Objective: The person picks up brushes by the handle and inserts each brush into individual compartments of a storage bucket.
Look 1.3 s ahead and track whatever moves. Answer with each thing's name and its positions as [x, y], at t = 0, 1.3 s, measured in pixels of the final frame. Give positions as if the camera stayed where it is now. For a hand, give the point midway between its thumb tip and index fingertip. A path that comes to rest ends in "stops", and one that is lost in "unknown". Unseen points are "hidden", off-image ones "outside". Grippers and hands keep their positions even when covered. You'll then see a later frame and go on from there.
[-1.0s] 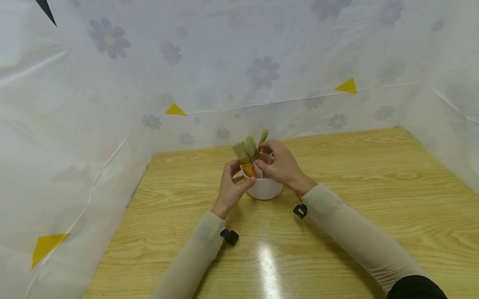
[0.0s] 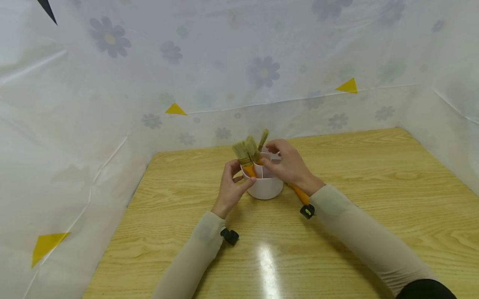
right hand: [266, 154] [281, 152]

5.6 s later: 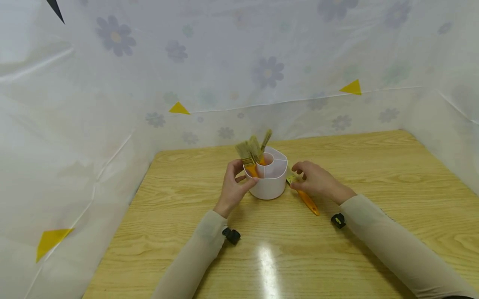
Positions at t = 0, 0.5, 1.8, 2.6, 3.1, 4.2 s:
paintbrush with orange handle: [301, 192] [302, 192] [305, 188] [308, 186] stops
right hand: [294, 178] [295, 182] [301, 184] [306, 184] [303, 181] [303, 180]

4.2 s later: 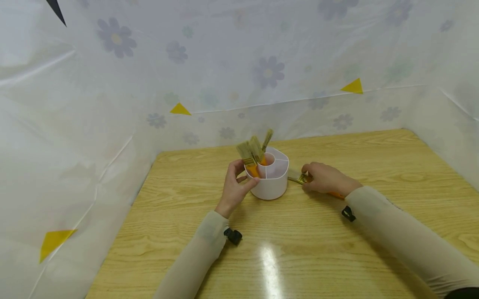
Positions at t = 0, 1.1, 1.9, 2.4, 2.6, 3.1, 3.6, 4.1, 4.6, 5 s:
paintbrush with orange handle: [311, 183] [312, 183] [312, 182] [313, 181] [313, 181] [313, 181] [313, 180] [314, 177] [313, 175] [314, 173]

